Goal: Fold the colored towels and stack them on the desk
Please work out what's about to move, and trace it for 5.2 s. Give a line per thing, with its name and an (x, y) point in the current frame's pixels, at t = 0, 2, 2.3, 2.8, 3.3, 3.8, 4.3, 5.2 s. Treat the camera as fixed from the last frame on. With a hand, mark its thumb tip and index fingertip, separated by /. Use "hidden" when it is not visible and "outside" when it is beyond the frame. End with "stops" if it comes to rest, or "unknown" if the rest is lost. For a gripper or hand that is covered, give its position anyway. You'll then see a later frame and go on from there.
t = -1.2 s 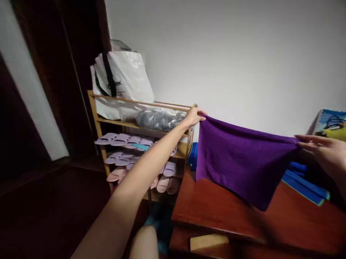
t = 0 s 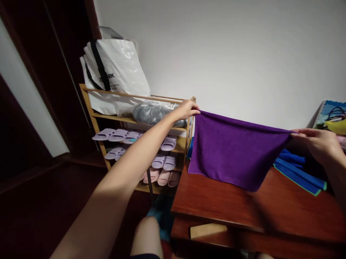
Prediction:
purple towel: (235, 150) (236, 199) (221, 188) (214, 182) (211, 175) (212, 174) (211, 172) (214, 174)
left hand: (199, 113)/(201, 113) (188, 132)/(179, 139) (192, 141)/(187, 146) (191, 147)/(190, 144) (202, 153)/(203, 147) (203, 156)/(202, 151) (203, 156)/(201, 152) (210, 162)/(206, 154)

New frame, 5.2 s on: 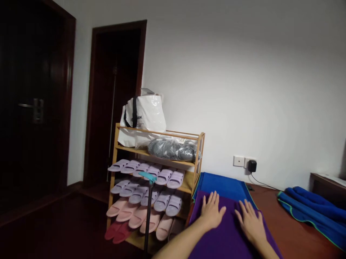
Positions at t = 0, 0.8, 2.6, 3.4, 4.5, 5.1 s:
purple towel: (230, 227) (229, 239) outside outside outside (253, 243)
folded blue towel with green trim: (224, 187) (224, 187) (229, 211) (230, 221) (186, 231) (186, 231)
left hand: (222, 206)/(217, 194) (214, 237)/(214, 220) (199, 251)/(204, 238) outside/(209, 237) (180, 237)/(181, 235) (185, 168)/(182, 169)
right hand: (238, 214)/(241, 202) (248, 258)/(246, 235) outside outside unknown

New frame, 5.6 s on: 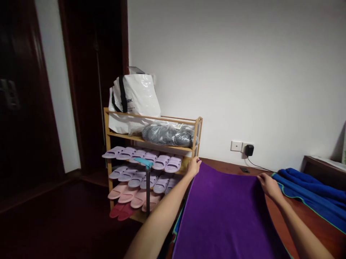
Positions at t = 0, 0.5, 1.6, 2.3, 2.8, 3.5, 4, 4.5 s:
purple towel: (227, 214) (227, 213) (225, 214) (224, 205) (224, 199) (223, 184) stops
folded blue towel with green trim: (178, 224) (178, 224) (178, 224) (178, 224) (217, 228) (218, 203) (214, 203) (216, 205)
left hand: (202, 160)/(201, 160) (201, 164)/(199, 161) (225, 229)/(226, 207) unknown
right hand: (258, 175)/(259, 179) (255, 176)/(256, 178) (229, 212)/(229, 198) unknown

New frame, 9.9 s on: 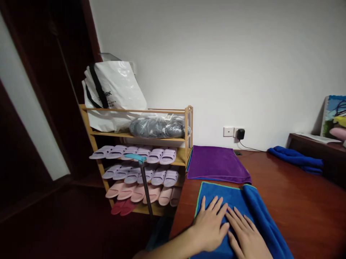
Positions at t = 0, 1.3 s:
large blue towel with green trim: (241, 223) (258, 222)
left hand: (232, 225)/(231, 205) (221, 220)/(220, 210)

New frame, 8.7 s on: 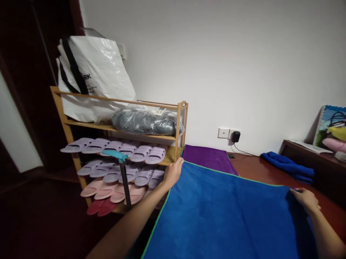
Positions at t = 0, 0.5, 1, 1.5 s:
large blue towel with green trim: (230, 219) (228, 207) (232, 211) (231, 211)
left hand: (182, 162)/(184, 163) (181, 153)/(184, 152) (204, 173)/(203, 166) (201, 198)/(203, 180)
right hand: (291, 186)/(293, 190) (290, 176)/(292, 178) (226, 181)/(223, 173) (282, 195)/(281, 188)

